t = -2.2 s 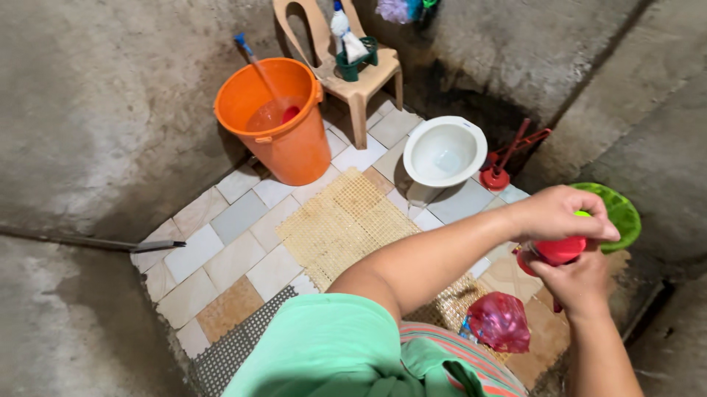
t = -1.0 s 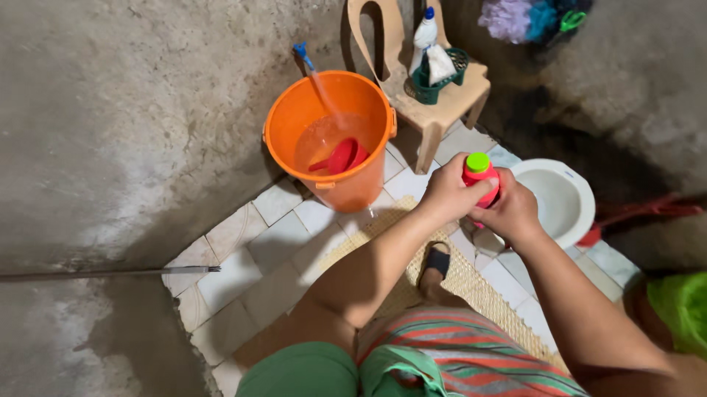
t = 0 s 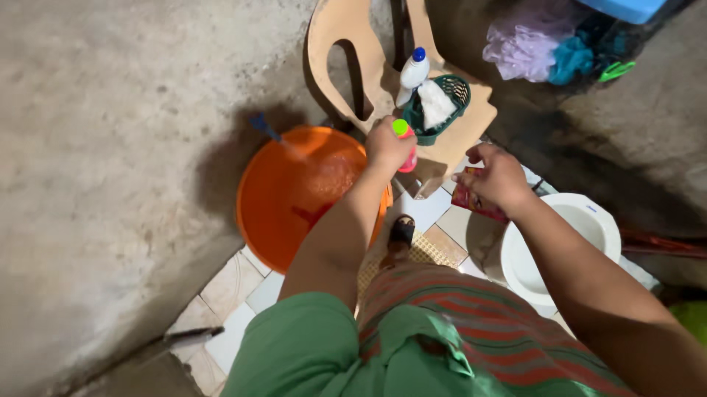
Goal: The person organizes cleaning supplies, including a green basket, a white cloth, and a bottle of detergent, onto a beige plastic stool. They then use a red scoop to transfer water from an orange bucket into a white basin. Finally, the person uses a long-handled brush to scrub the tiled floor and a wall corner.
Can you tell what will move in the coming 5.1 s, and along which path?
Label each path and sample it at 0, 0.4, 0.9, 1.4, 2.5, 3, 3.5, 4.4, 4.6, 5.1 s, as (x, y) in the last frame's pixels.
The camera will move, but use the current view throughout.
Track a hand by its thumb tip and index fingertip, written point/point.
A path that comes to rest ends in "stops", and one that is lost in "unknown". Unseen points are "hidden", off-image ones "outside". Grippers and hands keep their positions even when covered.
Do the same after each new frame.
red bottle with green cap: (404, 147) (389, 107) (401, 107) stops
pink Surf detergent sachet strip: (477, 196) (432, 130) (448, 141) (444, 142) (554, 122) (561, 153) (558, 138) (482, 101) (463, 139) (469, 142)
green-handled scissors: (615, 71) (615, 71) (615, 71) (615, 71) (615, 71) (615, 71) (615, 71) (615, 71) (615, 71) (603, 84)
left hand: (414, 139)/(397, 126) (395, 109)/(386, 99) (404, 111)/(400, 98) (403, 108)/(395, 95) (537, 95)/(548, 81) (536, 108)/(538, 105) (548, 134)/(544, 104) (472, 117)/(477, 105) (470, 120)/(474, 106) (466, 137)/(468, 122)
right hand: (455, 181)/(470, 160) (439, 129)/(444, 112) (444, 135)/(453, 124) (447, 139)/(460, 127) (578, 149)/(581, 127) (583, 153)/(576, 135) (569, 145)/(572, 124) (532, 93)/(523, 100) (579, 94)/(593, 91) (600, 68)/(606, 72)

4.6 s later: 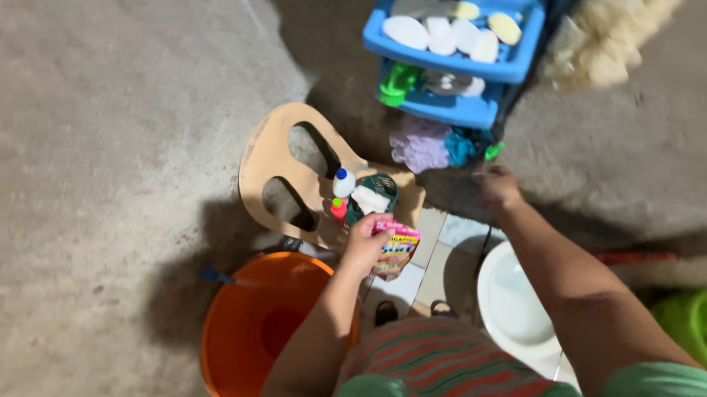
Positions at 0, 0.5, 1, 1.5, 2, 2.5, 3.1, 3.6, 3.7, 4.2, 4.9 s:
pink Surf detergent sachet strip: (394, 247) (401, 246) (421, 238) (483, 200) (473, 211) (440, 188) (442, 191) (440, 192) (440, 193) (439, 193) (448, 205)
green-handled scissors: (494, 151) (488, 165) (481, 182) (487, 166) (484, 171) (520, 178) (511, 171) (509, 170) (512, 169) (501, 171) (487, 177)
left hand: (393, 230)/(393, 217) (397, 243)/(394, 228) (422, 221)/(420, 213) (472, 165)/(471, 171) (476, 166)/(476, 170) (443, 181)/(445, 143) (443, 181)/(445, 142) (442, 179)/(446, 141) (441, 179)/(445, 141) (444, 182)/(447, 144) (451, 191)/(459, 154)
right hand: (474, 174)/(484, 167) (481, 149)/(488, 149) (492, 160)/(492, 169) (497, 158)/(502, 158) (494, 180)/(494, 166) (535, 182)/(516, 170) (525, 173)/(505, 165) (523, 170)/(506, 164) (525, 169)/(509, 164) (514, 169)/(498, 166) (500, 175)/(492, 174)

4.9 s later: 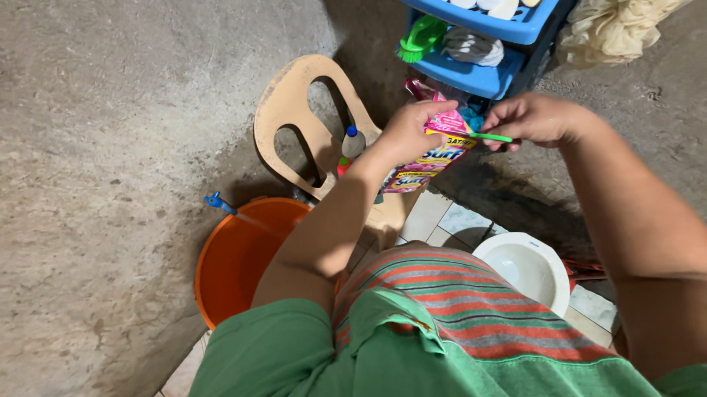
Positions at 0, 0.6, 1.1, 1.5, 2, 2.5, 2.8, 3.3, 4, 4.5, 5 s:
pink Surf detergent sachet strip: (435, 152) (452, 161) (463, 170) (462, 172) (444, 160) (438, 142) (451, 140) (432, 131) (432, 129) (434, 146) (438, 141)
pink Surf detergent sachet: hidden hidden hidden hidden hidden hidden (398, 124) (398, 142) (376, 152) (410, 101) (426, 110)
green-handled scissors: (479, 136) (483, 145) (491, 149) (489, 152) (522, 127) (463, 124) (472, 116) (450, 104) (451, 101) (455, 113) (456, 119)
left hand: (440, 139)/(453, 103) (458, 148)/(468, 111) (470, 157)/(481, 118) (469, 161)/(478, 120) (448, 141)/(450, 99) (444, 116)/(431, 84) (395, 109)/(396, 113) (400, 152)/(400, 143) (373, 161)/(375, 137) (405, 127)/(412, 95) (416, 153)/(428, 138)
right hand: (493, 137)/(486, 136) (494, 148)/(490, 149) (504, 151)/(500, 154) (499, 156)/(496, 158) (520, 142)/(518, 120) (463, 135)/(484, 101) (474, 125)/(495, 92) (445, 113)/(463, 82) (445, 116)/(462, 83) (451, 126)/(447, 94) (448, 130)/(455, 101)

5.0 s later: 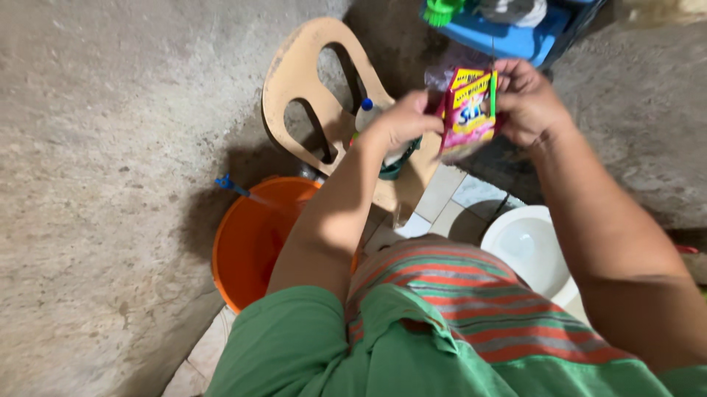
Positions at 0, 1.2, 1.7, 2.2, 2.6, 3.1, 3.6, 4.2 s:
pink Surf detergent sachet strip: (471, 114) (466, 125) (461, 128) (462, 134) (481, 115) (520, 119) (486, 121) (511, 115)
pink Surf detergent sachet: (460, 79) (410, 98) (419, 112) (410, 117) (402, 122) (402, 122) hidden hidden
green-handled scissors: (493, 88) (481, 115) (476, 120) (478, 120) (505, 106) (579, 92) (578, 156) (587, 125)
left hand: (445, 128)/(458, 111) (402, 98)/(409, 92) (411, 104)/(411, 107) (411, 114)/(420, 104) (467, 127)/(473, 111) (490, 140)/(507, 118) (491, 108)/(508, 74) (514, 100)/(537, 60)
right hand: (483, 101)/(492, 68) (483, 128)/(488, 96) (477, 130)/(484, 102) (479, 133)/(489, 106) (497, 107)/(517, 85) (569, 94)/(592, 78) (589, 158)/(576, 134) (601, 131)/(581, 119)

